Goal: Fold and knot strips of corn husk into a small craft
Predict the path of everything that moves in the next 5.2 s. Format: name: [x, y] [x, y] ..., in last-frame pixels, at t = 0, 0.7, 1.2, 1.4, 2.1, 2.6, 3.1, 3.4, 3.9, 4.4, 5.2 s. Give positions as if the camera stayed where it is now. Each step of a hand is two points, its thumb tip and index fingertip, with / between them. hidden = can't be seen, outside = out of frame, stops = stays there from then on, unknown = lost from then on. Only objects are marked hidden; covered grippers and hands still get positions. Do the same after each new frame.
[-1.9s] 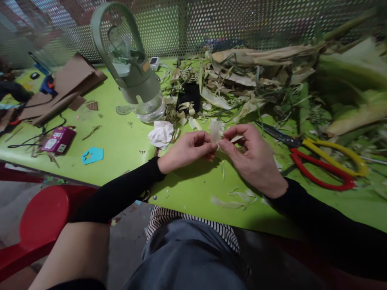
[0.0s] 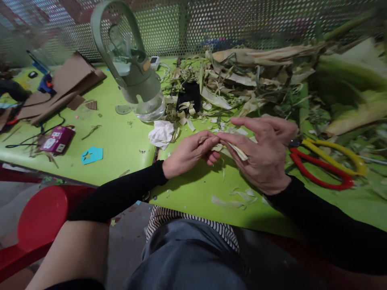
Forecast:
knotted corn husk strips: [223, 146] [224, 149] [219, 153] [220, 151] [219, 151] [222, 153] [222, 150] [219, 148] stops
left hand: [223, 135]/[218, 145] [224, 144]/[219, 148] [222, 145]/[218, 152] [222, 144]/[219, 150] [221, 153]/[224, 149] [221, 153]/[222, 151] [225, 148]/[217, 148] [228, 156]/[216, 147] [222, 151]/[217, 145] [221, 143]/[213, 143] [216, 146]/[213, 142]
right hand: [221, 141]/[215, 134] [235, 134]/[223, 131] [220, 145]/[220, 152] [219, 146]/[220, 149] [222, 146]/[221, 150] [223, 147]/[221, 153] [225, 144]/[225, 146] [220, 147]/[221, 148] [222, 141]/[221, 143] [222, 142]/[222, 144] [221, 139]/[221, 142]

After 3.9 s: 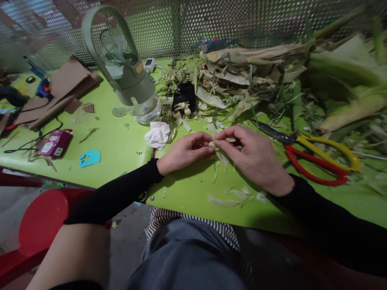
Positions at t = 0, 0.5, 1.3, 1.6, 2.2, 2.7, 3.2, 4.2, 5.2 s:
knotted corn husk strips: [213, 145] [216, 146] [213, 145] [216, 144] [214, 146] [222, 147] [227, 148] [220, 154] [205, 134]
left hand: [217, 150]/[213, 145] [216, 142]/[208, 142] [212, 145]/[208, 141] [217, 148]/[209, 143] [218, 145]/[211, 144] [220, 149]/[207, 148] [209, 155]/[221, 150] [230, 160]/[225, 159] [220, 140]/[196, 148]
right hand: [216, 140]/[216, 142] [216, 141]/[217, 143] [215, 138]/[216, 141] [219, 137]/[221, 137] [215, 141]/[216, 143] [219, 131]/[225, 140] [224, 130]/[233, 140] [221, 131]/[222, 131] [216, 135]/[217, 143]

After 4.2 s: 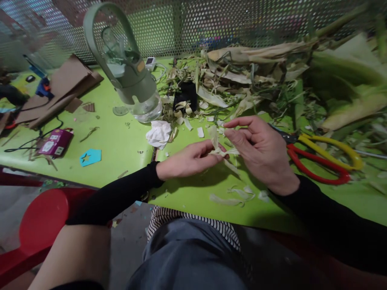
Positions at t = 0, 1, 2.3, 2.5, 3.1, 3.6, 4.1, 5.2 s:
knotted corn husk strips: [222, 153] [207, 133] [219, 150] [211, 135] [214, 133] [215, 139] [215, 143] [215, 140]
left hand: [232, 159]/[227, 158] [222, 140]/[198, 147] [226, 157]/[226, 158] [213, 138]/[211, 143] [217, 134]/[215, 143] [213, 142]/[215, 146] [222, 149]/[214, 151] [217, 142]/[208, 137]
right hand: [223, 130]/[224, 130] [218, 134]/[219, 142] [221, 128]/[217, 139] [211, 142]/[214, 136] [221, 134]/[228, 142] [216, 139]/[221, 142] [216, 141]/[217, 140] [218, 139]/[216, 143]

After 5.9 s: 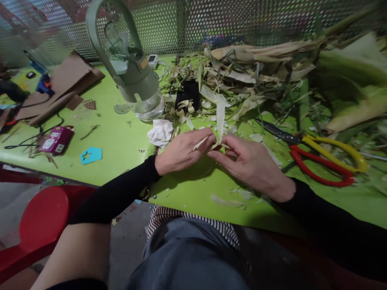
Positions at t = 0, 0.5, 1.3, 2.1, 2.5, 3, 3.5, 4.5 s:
knotted corn husk strips: [218, 143] [219, 145] [219, 126] [225, 127] [224, 128] [230, 124] [230, 123] [226, 130]
left hand: [216, 137]/[206, 148] [219, 139]/[201, 152] [214, 126]/[211, 135] [227, 125]/[219, 126] [218, 126]/[217, 129] [231, 126]/[226, 125] [228, 128]/[224, 129] [229, 130]/[225, 131]

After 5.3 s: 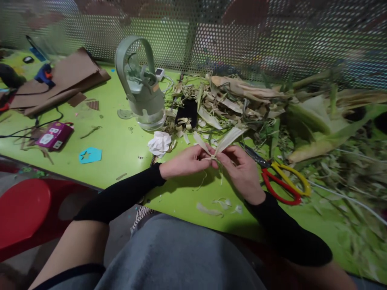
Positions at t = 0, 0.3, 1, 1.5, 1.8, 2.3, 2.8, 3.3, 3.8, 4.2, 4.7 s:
knotted corn husk strips: [213, 155] [216, 158] [215, 153] [206, 141] [208, 142] [207, 141] [209, 142] [212, 148] [213, 151] [212, 154] [213, 149]
left hand: [216, 160]/[216, 161] [218, 163]/[213, 166] [213, 154]/[215, 154] [208, 141]/[206, 142] [208, 142]/[206, 141] [206, 143]/[212, 141] [209, 145]/[205, 142] [213, 151]/[210, 149] [211, 157]/[210, 157] [208, 161]/[202, 163] [212, 151]/[214, 152]
right hand: [216, 152]/[216, 156] [218, 151]/[217, 155] [221, 147]/[219, 152] [218, 148]/[216, 149] [221, 147]/[219, 149] [221, 145]/[222, 145] [208, 154]/[211, 153] [213, 152]/[212, 153] [213, 155]/[212, 161] [214, 162]/[214, 170] [214, 156]/[212, 162]

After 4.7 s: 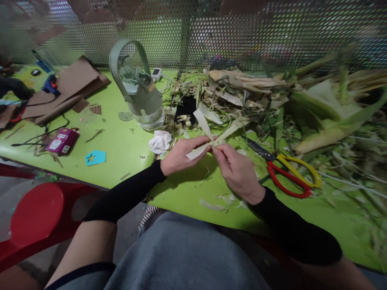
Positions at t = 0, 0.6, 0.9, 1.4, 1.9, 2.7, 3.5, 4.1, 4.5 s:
knotted corn husk strips: [213, 144] [209, 152] [210, 154] [217, 153] [214, 149] [212, 149] [209, 150] [211, 146] [212, 142]
left hand: [212, 147]/[215, 147] [215, 155]/[211, 155] [211, 158]/[211, 156] [217, 155]/[216, 153] [211, 151]/[212, 149] [206, 149]/[206, 153] [218, 154]/[215, 156] [215, 146]/[215, 143] [211, 143]/[213, 144]
right hand: [214, 151]/[213, 158] [216, 145]/[210, 148] [223, 141]/[216, 150] [224, 142]/[215, 145] [210, 156]/[214, 161] [209, 151]/[212, 158] [215, 158]/[211, 162] [212, 157]/[210, 160] [219, 143]/[215, 140]

